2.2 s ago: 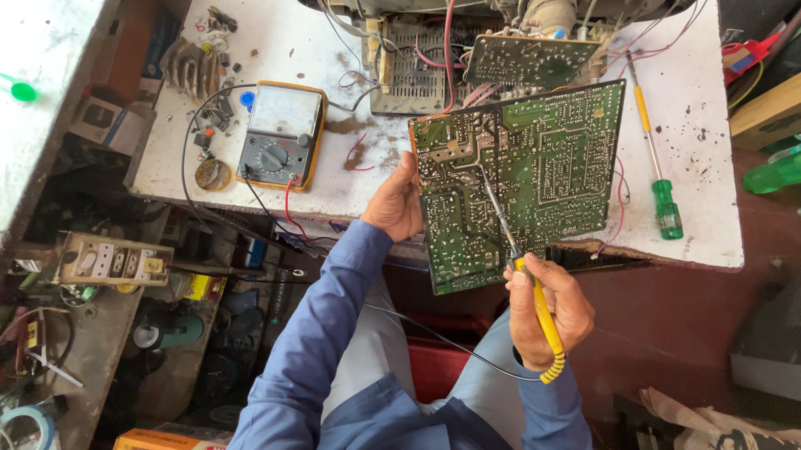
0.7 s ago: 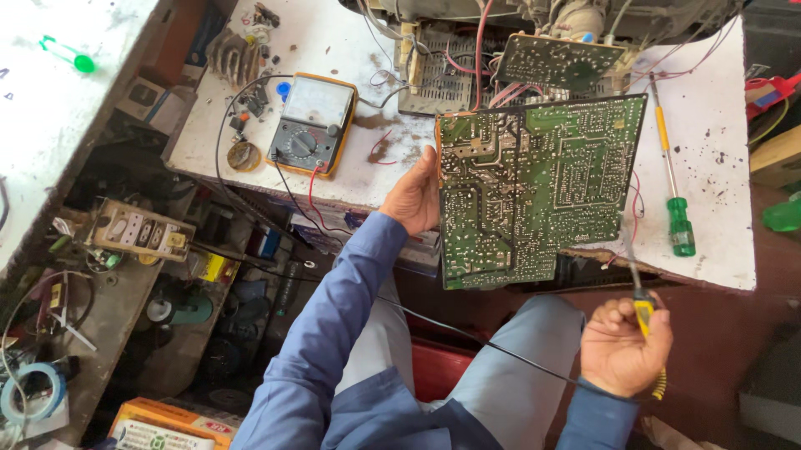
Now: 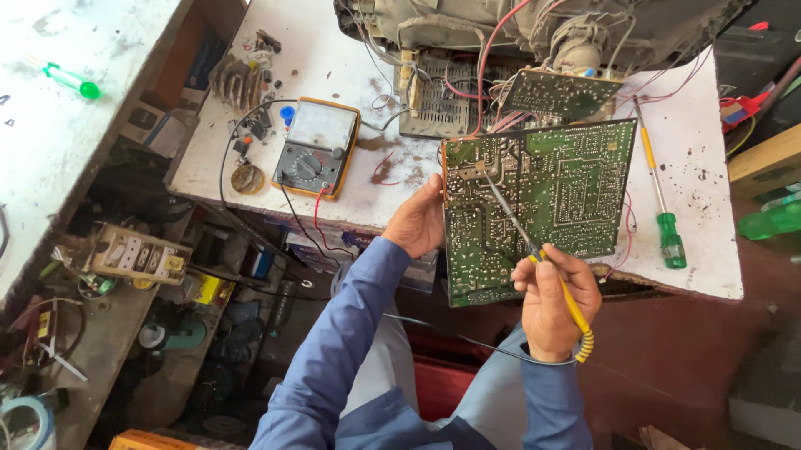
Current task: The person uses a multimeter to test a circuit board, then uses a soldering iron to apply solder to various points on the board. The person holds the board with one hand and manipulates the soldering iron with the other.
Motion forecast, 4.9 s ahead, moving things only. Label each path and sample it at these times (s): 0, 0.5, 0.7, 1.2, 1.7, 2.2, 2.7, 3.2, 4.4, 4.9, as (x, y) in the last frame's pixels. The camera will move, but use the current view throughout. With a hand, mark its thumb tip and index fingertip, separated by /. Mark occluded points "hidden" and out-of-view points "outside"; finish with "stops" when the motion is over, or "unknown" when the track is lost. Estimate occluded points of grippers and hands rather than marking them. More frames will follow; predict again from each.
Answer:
right hand: (548, 268)/(551, 249) (549, 253)/(545, 239) (546, 253)/(542, 237) (543, 256)/(541, 238) (543, 256)/(541, 239) (550, 251)/(542, 236) stops

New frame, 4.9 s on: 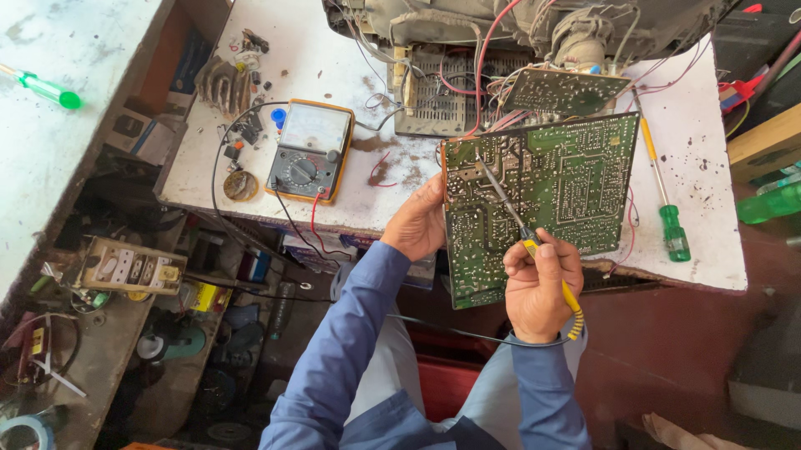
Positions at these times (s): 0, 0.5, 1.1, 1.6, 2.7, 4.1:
large green circuit board: (536, 205) (537, 204) (537, 205) (505, 197) (510, 196) (518, 200)
yellow-handled soldering iron: (531, 246) (531, 247) (528, 250) (658, 329) (718, 242) (264, 195)
left hand: (437, 184)/(465, 170) (437, 184)/(467, 165) (437, 182)/(466, 166) (408, 189)/(423, 176) (422, 189)/(454, 170) (466, 177)/(477, 164)
right hand: (548, 250)/(544, 235) (550, 249)/(541, 236) (544, 253)/(538, 240) (683, 337)/(661, 321) (679, 250)/(701, 237) (244, 195)/(252, 187)

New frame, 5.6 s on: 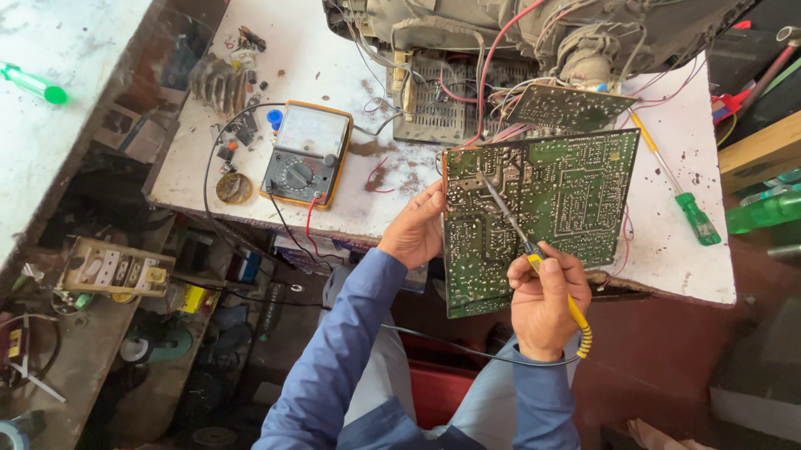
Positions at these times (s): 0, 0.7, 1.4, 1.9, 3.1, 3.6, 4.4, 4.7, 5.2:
large green circuit board: (536, 217) (537, 218) (535, 217) (536, 217) (537, 218) (511, 203) (528, 211) (538, 216) (536, 215)
yellow-handled soldering iron: (536, 261) (535, 260) (539, 253) (539, 252) (528, 263) (672, 335) (574, 303) (537, 270) (532, 262)
left hand: (438, 195)/(467, 175) (440, 197)/(467, 176) (438, 197)/(466, 176) (439, 198)/(467, 176) (441, 198)/(464, 172) (421, 191)/(440, 173) (426, 202)/(451, 171) (444, 200)/(469, 175) (442, 199)/(466, 176)
right hand: (553, 264)/(545, 247) (553, 263)/(544, 246) (542, 264)/(547, 244) (546, 264)/(549, 244) (544, 271)/(540, 253) (698, 346)/(675, 326) (587, 314)/(589, 296) (548, 280)/(550, 261) (548, 270)/(545, 251)

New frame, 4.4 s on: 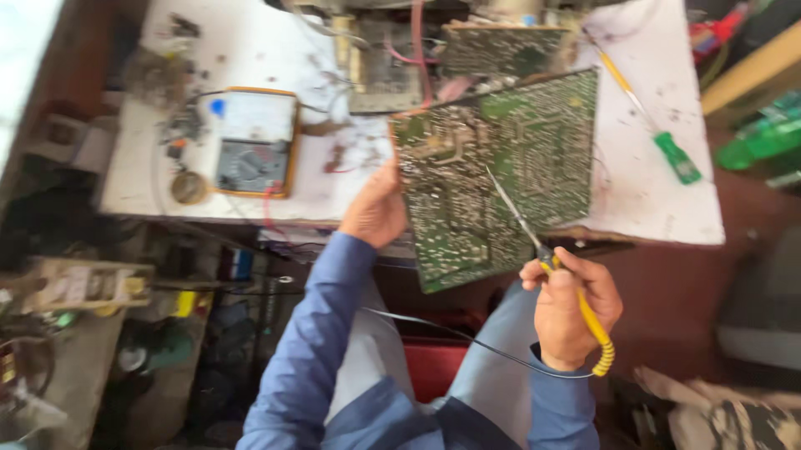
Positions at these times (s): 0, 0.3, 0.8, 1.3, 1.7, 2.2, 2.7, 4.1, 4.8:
yellow-handled soldering iron: (548, 262) (507, 233) (502, 226) (507, 225) (502, 227) (500, 229) (645, 285) (504, 222) (490, 232)
left hand: (388, 177)/(414, 143) (405, 173)/(432, 144) (404, 173)/(429, 146) (405, 174)/(430, 146) (405, 175)/(430, 145) (406, 175)/(427, 146) (389, 167)/(409, 149) (404, 175)/(429, 147) (406, 178)/(425, 147)
right hand: (562, 272)/(562, 254) (519, 242)/(520, 223) (519, 232)/(515, 213) (527, 223)/(512, 216) (521, 229)/(512, 214) (516, 235)/(513, 217) (668, 288)/(645, 275) (525, 224)/(512, 214) (504, 238)/(500, 220)

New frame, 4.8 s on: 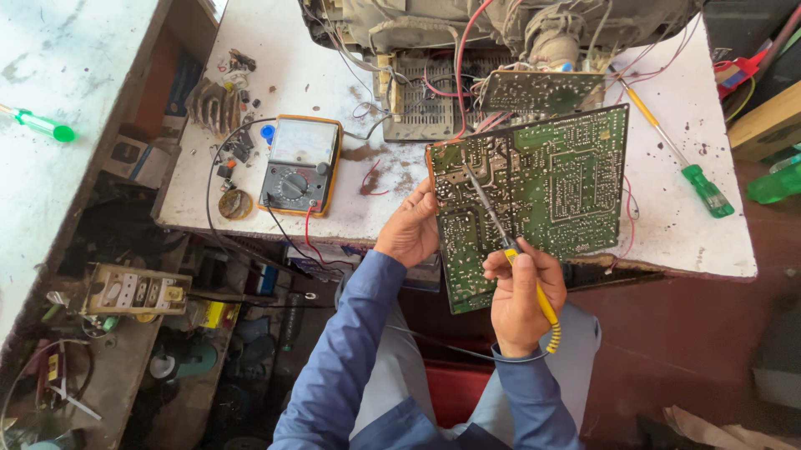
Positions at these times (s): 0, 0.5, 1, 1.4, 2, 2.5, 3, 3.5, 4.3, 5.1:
large green circuit board: (527, 202) (516, 206) (496, 195) (518, 202) (521, 203) (522, 202) (524, 203) (515, 206) (507, 202) (523, 205)
yellow-handled soldering iron: (512, 254) (626, 306) (671, 325) (572, 290) (508, 254) (518, 248) (512, 254) (589, 295) (651, 312) (512, 256)
left hand: (432, 198)/(451, 169) (419, 200)/(444, 171) (409, 196)/(435, 175) (420, 198)/(439, 166) (427, 197)/(447, 169) (428, 196)/(448, 172) (432, 199)/(450, 169) (422, 194)/(442, 165) (419, 195)/(436, 172) (428, 199)/(448, 176)
right hand: (526, 260)/(523, 242) (657, 318)/(635, 301) (695, 331)/(672, 321) (584, 300)/(584, 283) (508, 264)/(518, 245) (524, 259)/(526, 239) (528, 259)/(519, 247) (614, 305)/(597, 285) (678, 322)/(656, 302) (513, 266)/(522, 246)

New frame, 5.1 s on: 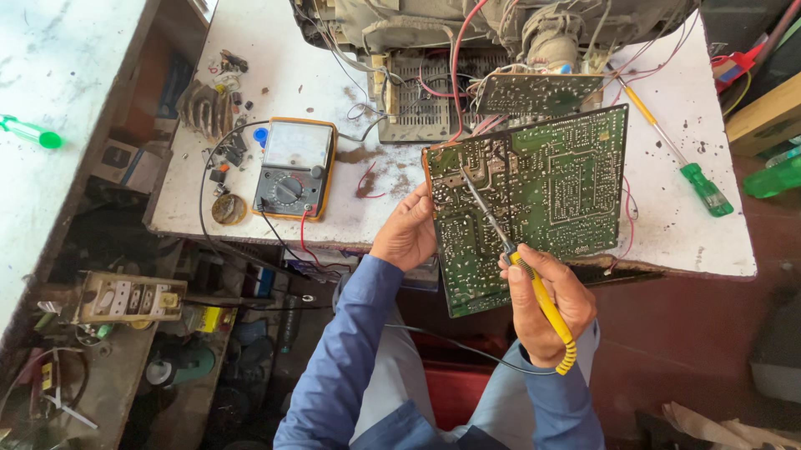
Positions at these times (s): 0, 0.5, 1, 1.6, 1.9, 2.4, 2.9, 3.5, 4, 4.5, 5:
large green circuit board: (526, 205) (525, 206) (527, 207) (519, 205) (511, 207) (502, 202) (521, 205) stops
yellow-handled soldering iron: (516, 259) (521, 253) (522, 257) (551, 274) (674, 321) (674, 320) (517, 261) (500, 265) (501, 266) (523, 258) (513, 261)
left hand: (428, 200)/(448, 176) (427, 202)/(449, 175) (431, 203)/(452, 173) (425, 203)/(442, 175) (416, 206)/(438, 171) (405, 202)/(420, 186) (419, 194)/(449, 171) (426, 198)/(450, 173) stops
right hand: (517, 269)/(526, 249) (527, 265)/(532, 244) (544, 255)/(529, 252) (571, 283)/(565, 266) (699, 327)/(676, 316) (700, 332)/(679, 314) (518, 272)/(526, 253) (499, 274)/(512, 255) (501, 276)/(513, 257) (544, 260)/(530, 250) (529, 267)/(523, 248)

